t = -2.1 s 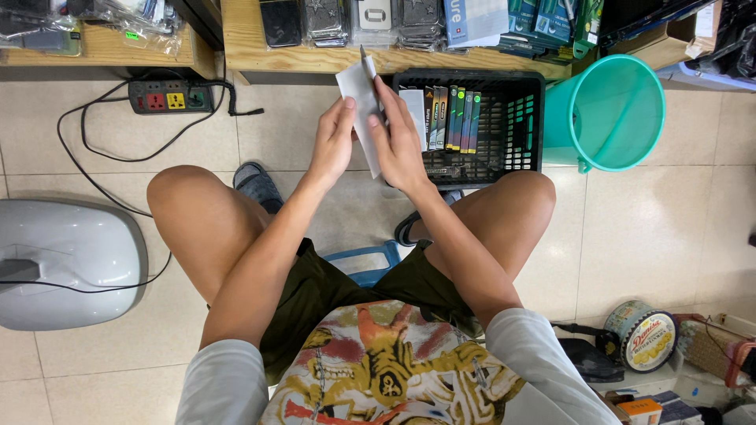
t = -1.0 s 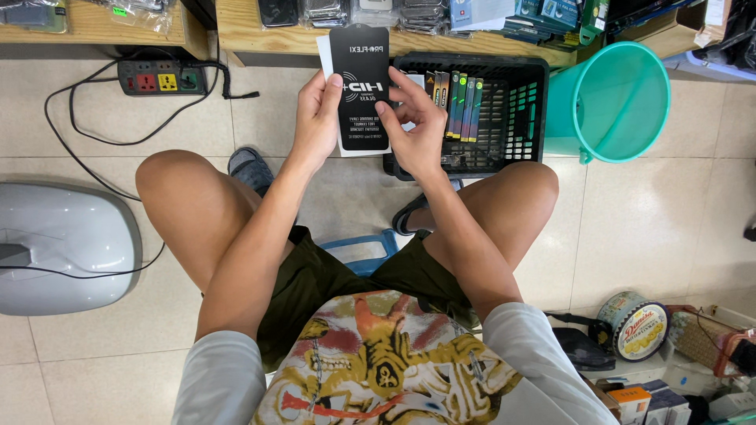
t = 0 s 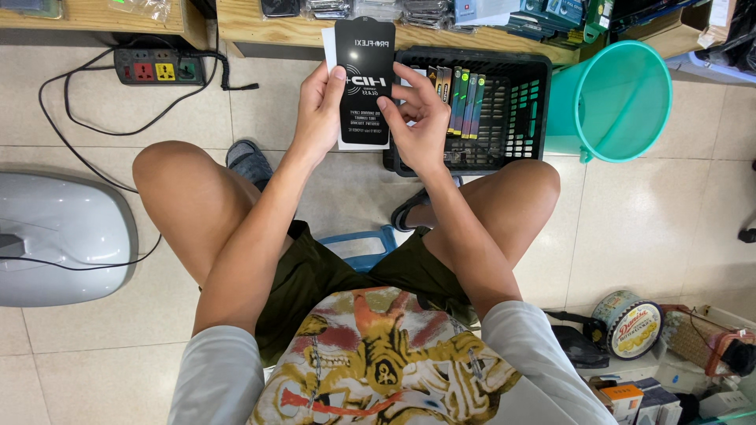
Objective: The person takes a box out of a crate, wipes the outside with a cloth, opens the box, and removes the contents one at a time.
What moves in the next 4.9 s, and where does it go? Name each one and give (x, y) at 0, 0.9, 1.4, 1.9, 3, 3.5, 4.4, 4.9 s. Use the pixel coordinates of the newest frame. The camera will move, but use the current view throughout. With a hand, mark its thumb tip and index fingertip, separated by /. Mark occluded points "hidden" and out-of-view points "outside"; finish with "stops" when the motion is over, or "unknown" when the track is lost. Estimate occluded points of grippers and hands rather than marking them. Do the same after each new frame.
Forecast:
black HD+ screen protector: (365, 81) (369, 83) (448, 66) (473, 51) (470, 51) (471, 50) (466, 51) (424, 61)
white paper sleeve: (332, 61) (347, 113) (366, 100) (380, 119) (380, 118) (380, 117) (377, 110) (378, 119)
left hand: (341, 66)/(360, 71) (352, 72)/(366, 67) (364, 78)/(354, 102) (386, 110)/(347, 122) (387, 110)/(352, 124) (386, 110)/(360, 124) (384, 107)/(363, 115) (385, 106)/(358, 122)
right hand: (382, 97)/(395, 67) (372, 102)/(397, 60) (445, 68)/(444, 45) (479, 61)/(486, 43) (476, 61)/(481, 47) (476, 60)/(481, 44) (472, 59)/(476, 46) (413, 79)/(417, 74)

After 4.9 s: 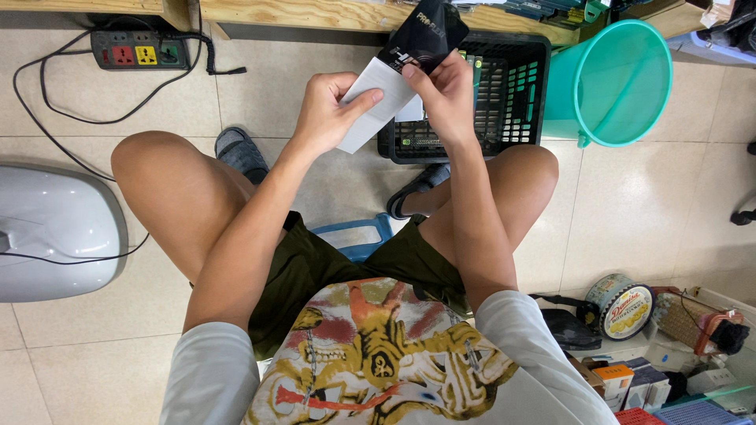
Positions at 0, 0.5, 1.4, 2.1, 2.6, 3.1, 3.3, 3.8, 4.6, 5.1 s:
black HD+ screen protector: (421, 42) (395, 53) hidden hidden hidden hidden hidden hidden hidden hidden
white paper sleeve: (373, 106) (368, 108) (414, 58) (473, 87) (466, 91) stops
white paper sleeve: (410, 109) (410, 109) (410, 109) (410, 109) (410, 109) (410, 85) (418, 80) (362, 77) (333, 100) (360, 102)
left hand: (380, 91)/(353, 108) (377, 86)/(362, 104) (350, 64)/(324, 32) (366, 80)/(355, 57) (364, 85)/(354, 63) (366, 89)/(357, 69) (363, 89)/(355, 70) (380, 89)/(335, 47) (352, 69)/(350, 57) (371, 123)/(369, 61)
right hand: (410, 63)/(414, 57) (430, 53)/(410, 37) (439, 79)/(427, 98) (480, 105)/(483, 113) (403, 109)/(428, 103) (402, 105)/(417, 110) (413, 95)/(423, 98) (379, 107)/(387, 105) (337, 149)/(344, 113) (399, 84)/(391, 89)

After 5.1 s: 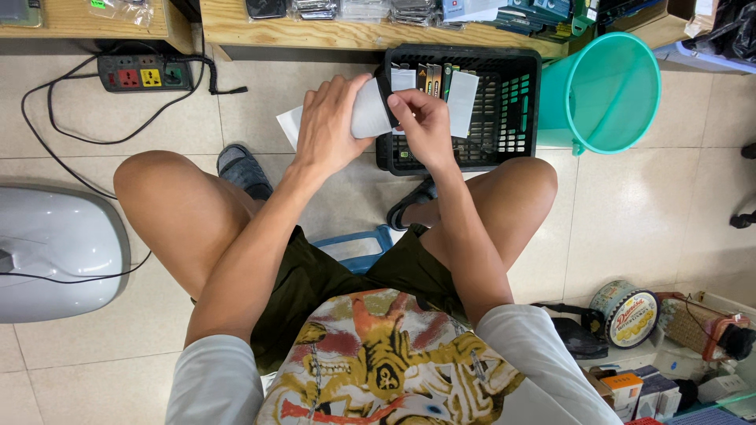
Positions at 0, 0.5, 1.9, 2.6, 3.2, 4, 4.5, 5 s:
black Super Glass screen protector: (385, 100) (399, 90) (382, 118) (365, 127) (360, 131) (361, 123) (347, 108) (382, 89)
white paper sleeve: (358, 113) (371, 115) (377, 53) (364, 64) (363, 73) (364, 60) (354, 50) (339, 92)
left hand: (368, 135)/(366, 76) (392, 147)/(379, 87) (365, 84)/(375, 80) (373, 93)/(353, 95) (372, 88)/(348, 91) (327, 61)/(322, 105) (302, 50)/(304, 94) (343, 69)/(349, 54)
right hand: (395, 97)/(387, 102) (402, 118)/(390, 70) (411, 92)/(359, 97) (391, 100)/(348, 110) (383, 107)/(353, 103) (390, 98)/(339, 107) (382, 101)/(327, 119) (408, 91)/(358, 87)

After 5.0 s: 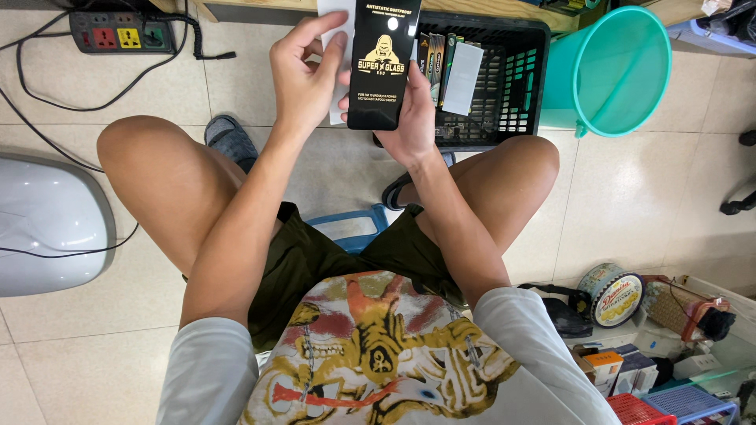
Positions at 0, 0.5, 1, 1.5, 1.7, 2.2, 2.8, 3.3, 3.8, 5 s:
black Super Glass screen protector: (383, 59) (391, 60) (388, 54) (366, 43) (365, 46) (361, 50) (358, 55) (358, 55) (357, 55) (427, 51)
white paper sleeve: (337, 59) (349, 62) (336, 34) (335, 37) (337, 62) (327, 62) (325, 65) (324, 63) (324, 66) (357, 84)
left hand: (340, 34)/(347, 17) (339, 42)/(353, 19) (330, 28)/outside (331, 34)/(355, 48) (347, 42)/(353, 53) (343, 35)/(337, 53) (341, 37)/(342, 41) (340, 36)/(345, 38) (340, 36)/(334, 53) (360, 49)/(330, 84)
right hand: (411, 62)/(356, 56) (418, 65)/(366, 65) (416, 64)/(364, 57) (365, 75)/(379, 41) (366, 77)/(376, 41) (377, 75)/(397, 30) (372, 80)/(393, 33) (371, 80)/(392, 33) (370, 79)/(390, 33) (432, 63)/(425, 32)

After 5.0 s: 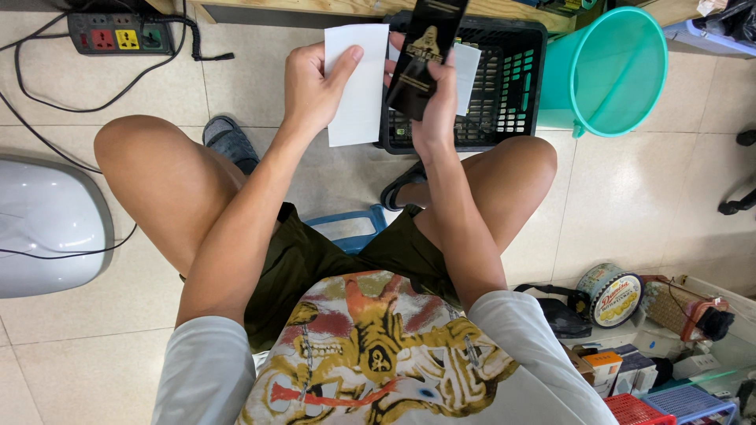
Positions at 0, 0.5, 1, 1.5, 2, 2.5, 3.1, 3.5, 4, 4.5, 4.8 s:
black Super Glass screen protector: (425, 52) (474, 33) (454, 39) (465, 34) (456, 38) stops
white paper sleeve: (356, 85) (364, 103) (369, 103) (369, 103) (370, 104) (372, 102) (374, 98) (374, 95) (371, 100) stops
left hand: (358, 50)/(329, 84) (378, 84)/(328, 97) (382, 87)/(330, 98) (383, 89)/(333, 99) (385, 90)/(334, 100) (385, 93)/(335, 99) (383, 95)/(364, 100) (376, 90)/(383, 78) stops
right hand: (430, 63)/(423, 32) (473, 47)/(480, 21) (456, 49)/(460, 28) (464, 48)/(468, 29) (457, 47)/(458, 28) stops

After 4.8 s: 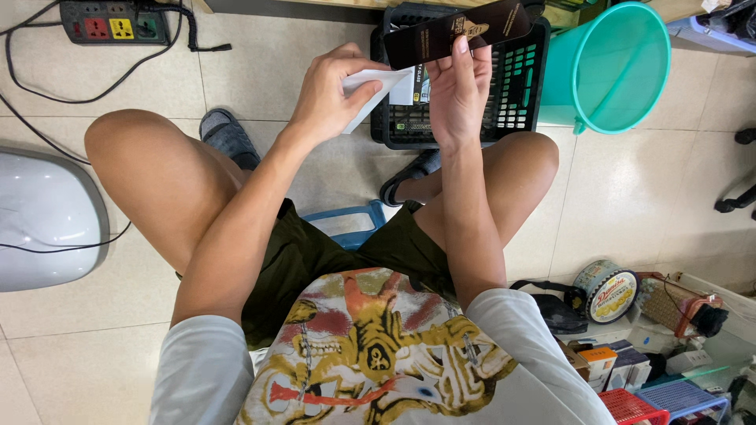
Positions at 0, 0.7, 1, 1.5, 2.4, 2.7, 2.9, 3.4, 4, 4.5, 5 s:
black Super Glass screen protector: (458, 32) (445, 35) (435, 39) (412, 39) (379, 48) (396, 39) hidden hidden hidden hidden hidden
white paper sleeve: (373, 94) (368, 94) (371, 98) (364, 104) (354, 105) (362, 93) (361, 90) (354, 75) (408, 56) (469, 79) (467, 67)
left hand: (378, 82)/(390, 71) (384, 73)/(361, 88) (387, 78)/(358, 96) (385, 77)/(359, 96) (366, 52)/(352, 78) (354, 42)/(352, 74) (351, 40)/(355, 71) (344, 32)/(341, 20) (369, 32)/(370, 46) (380, 62)/(378, 64) (381, 72)/(376, 75)
right hand: (461, 43)/(462, 22) (440, 45)/(444, 26) (423, 49)/(430, 45) (417, 51)/(431, 18) (370, 82)/(390, 26) (384, 71)/(405, 23) (380, 72)/(385, 45) (366, 97)/(366, 100) (397, 92)/(427, 49) (450, 94)/(479, 83) (448, 78)/(476, 66)

